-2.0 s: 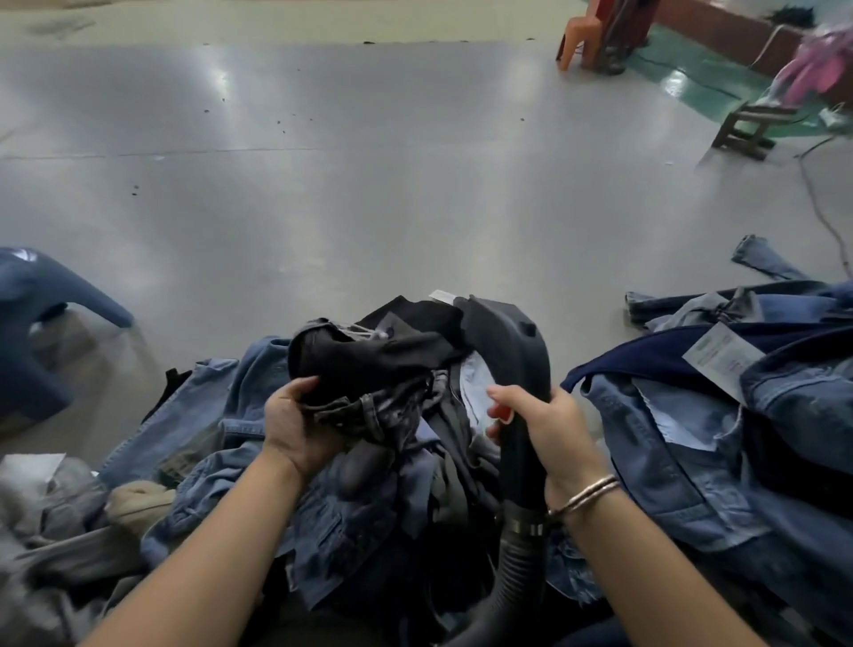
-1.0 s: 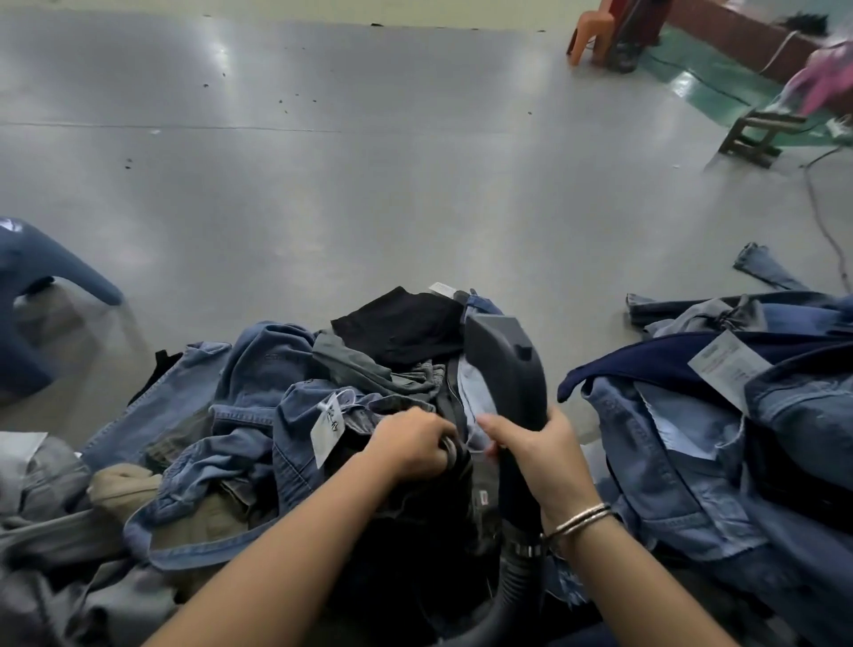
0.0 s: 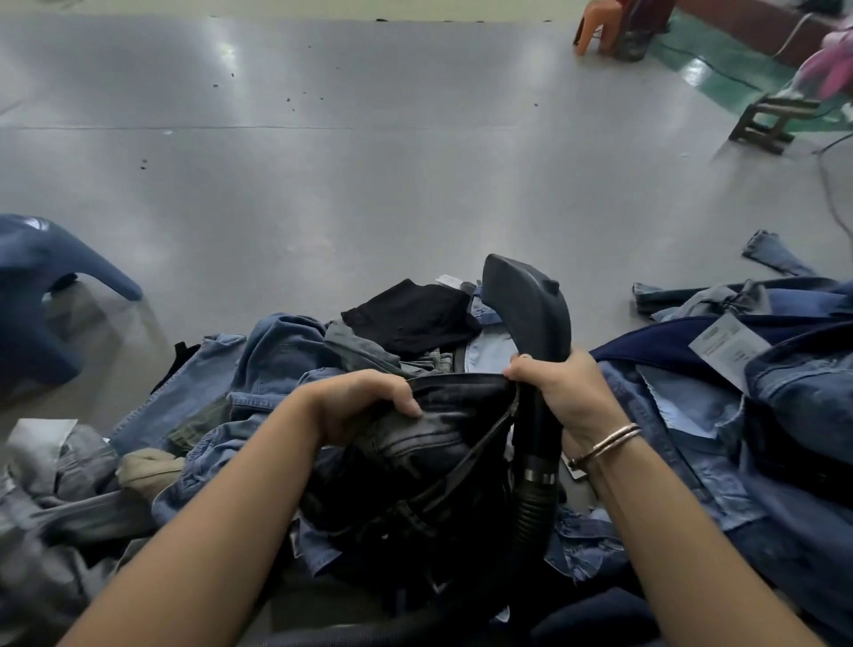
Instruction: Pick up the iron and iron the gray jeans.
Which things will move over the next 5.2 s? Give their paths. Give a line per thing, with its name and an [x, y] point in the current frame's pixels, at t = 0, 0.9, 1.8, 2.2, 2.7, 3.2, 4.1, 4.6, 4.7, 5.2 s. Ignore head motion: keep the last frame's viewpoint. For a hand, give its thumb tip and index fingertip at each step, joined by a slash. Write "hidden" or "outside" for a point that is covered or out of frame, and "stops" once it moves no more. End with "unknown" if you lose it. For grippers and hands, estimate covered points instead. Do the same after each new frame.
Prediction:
black handheld steam iron with hose: [538, 347] [540, 340] [534, 343] [548, 343] [555, 342] [553, 338] [527, 349] [456, 437] [435, 447] [472, 413]
dark gray jeans: [413, 460] [452, 435] [443, 448] [442, 458] [424, 408] [419, 392] [422, 424] [341, 432] [339, 459] [351, 449]
left hand: [414, 426]/[437, 428] [423, 389]/[451, 377] [458, 363]/[481, 336] [433, 354]/[450, 367] [379, 301]/[410, 304] [374, 307]/[391, 321] [384, 327]/[419, 324] [299, 336]/[334, 330] [309, 330]/[345, 339] [310, 339]/[348, 378]
right hand: [500, 371]/[512, 359] [495, 354]/[529, 324] [492, 378]/[489, 360] [505, 364]/[512, 352] [502, 378]/[513, 358] [506, 363]/[525, 368] [473, 383]/[485, 372] [467, 430]/[439, 470] [433, 442]/[416, 477] [483, 382]/[447, 445]

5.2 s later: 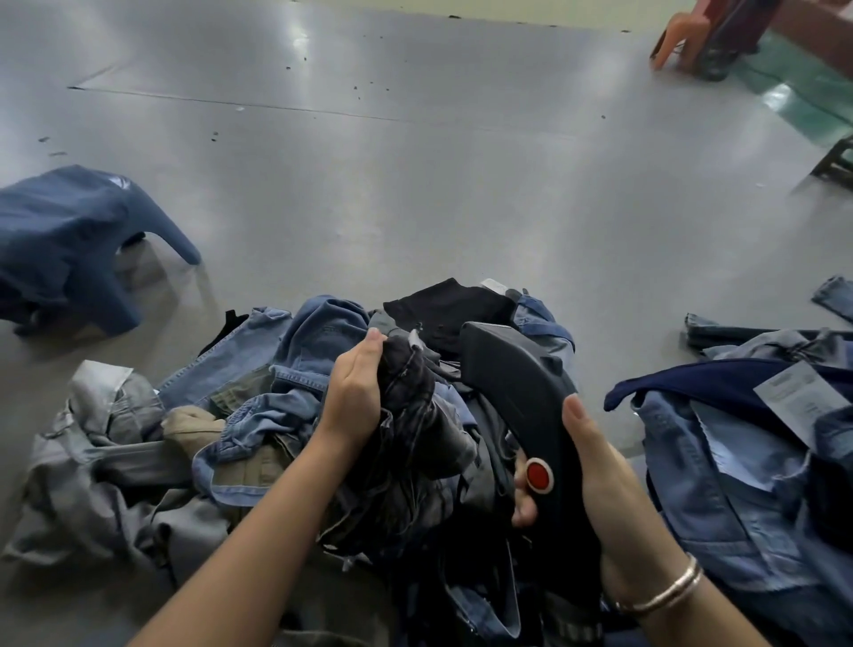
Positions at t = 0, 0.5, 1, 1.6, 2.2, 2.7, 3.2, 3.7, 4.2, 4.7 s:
black handheld steam iron with hose: [542, 427] [586, 402] [561, 438] [566, 420] [574, 395] [567, 370] [561, 360] [540, 363] [521, 436] [605, 378]
dark gray jeans: [400, 440] [413, 449] [413, 445] [425, 461] [494, 475] [477, 452] [480, 418] [458, 406] [406, 426] [399, 398]
left hand: [374, 327]/[404, 370] [422, 348]/[438, 385] [408, 409]/[387, 389] [410, 430]/[388, 404] [461, 458]/[477, 448] [486, 366]/[489, 387] [467, 347]/[485, 367] [437, 300]/[469, 349] [393, 297]/[398, 358] [370, 291]/[392, 333]
right hand: [564, 398]/[506, 454] [612, 371]/[551, 432] [577, 415]/[517, 449] [563, 377]/[526, 427] [585, 352]/[532, 398] [579, 340]/[517, 375] [580, 331]/[501, 350] [552, 324]/[500, 360] [516, 402]/[497, 460] [619, 336]/[563, 395]

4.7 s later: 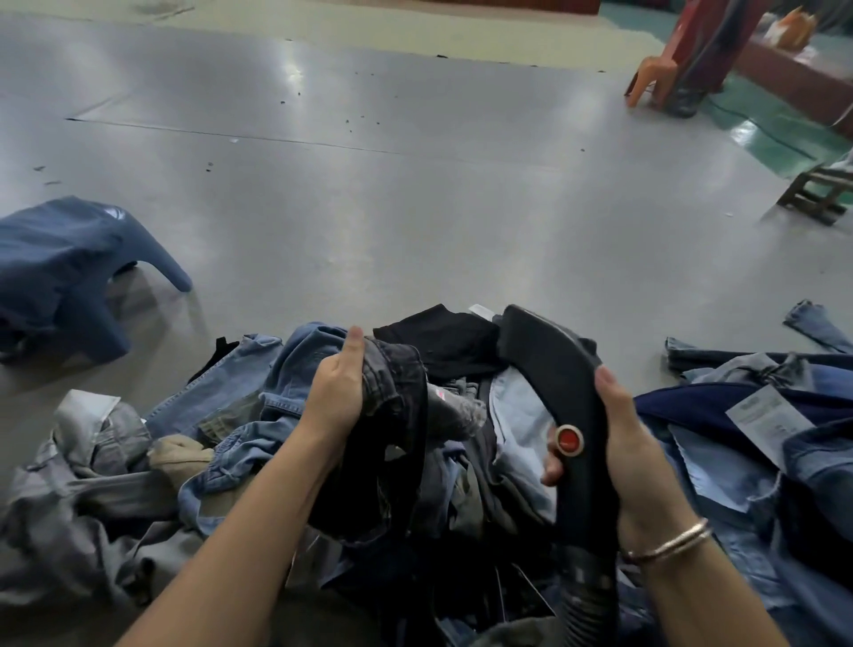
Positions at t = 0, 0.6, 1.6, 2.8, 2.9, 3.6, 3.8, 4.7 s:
black handheld steam iron with hose: [576, 407] [535, 435] [520, 424] [623, 378] [653, 387] [661, 390] [647, 389] [569, 355]
dark gray jeans: [386, 427] [406, 430] [414, 431] [515, 420] [502, 423] [483, 416] [432, 445] [479, 423]
left hand: [359, 324]/[379, 363] [394, 334]/[417, 386] [408, 334]/[453, 362] [468, 447]/[469, 449] [448, 406]/[449, 404] [443, 404]/[432, 390] [440, 399]/[432, 378] [473, 422]/[470, 450]
right hand: [586, 368]/[540, 423] [541, 388]/[505, 456] [534, 385]/[486, 425] [656, 339]/[595, 365] [684, 337]/[618, 359] [702, 347]/[626, 356] [682, 354]/[604, 356] [591, 333]/[543, 348]

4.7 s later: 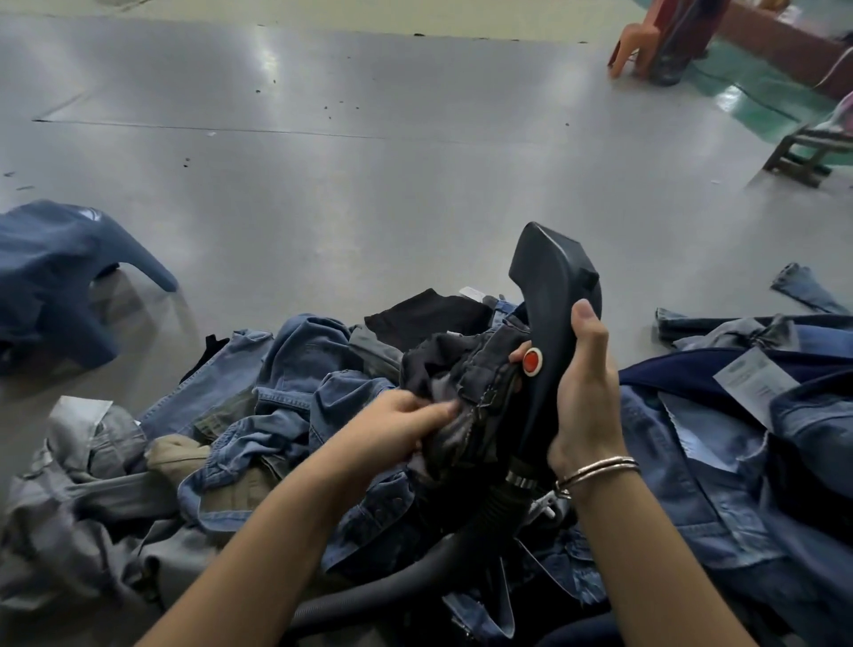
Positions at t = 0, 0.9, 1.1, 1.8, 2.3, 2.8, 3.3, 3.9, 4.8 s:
black handheld steam iron with hose: [553, 327] [582, 341] [534, 393] [542, 406] [591, 374] [540, 416] [546, 407] [508, 397] [522, 371]
dark gray jeans: [467, 400] [441, 415] [421, 420] [429, 414] [438, 396] [408, 383] [409, 389] [422, 417] [402, 375]
left hand: [461, 400]/[459, 427] [394, 332]/[461, 333] [377, 324]/[442, 328] [406, 340]/[467, 346] [417, 358]/[446, 366] [435, 402]/[446, 389] [429, 414]/[430, 421] [430, 398]/[453, 378] [387, 296]/[391, 278]
right hand: [573, 303]/[528, 322] [601, 296]/[551, 326] [538, 362]/[494, 403] [547, 378]/[505, 428] [609, 332]/[547, 381] [536, 366]/[504, 436] [549, 361]/[514, 430] [523, 360]/[476, 403] [538, 360]/[491, 348]

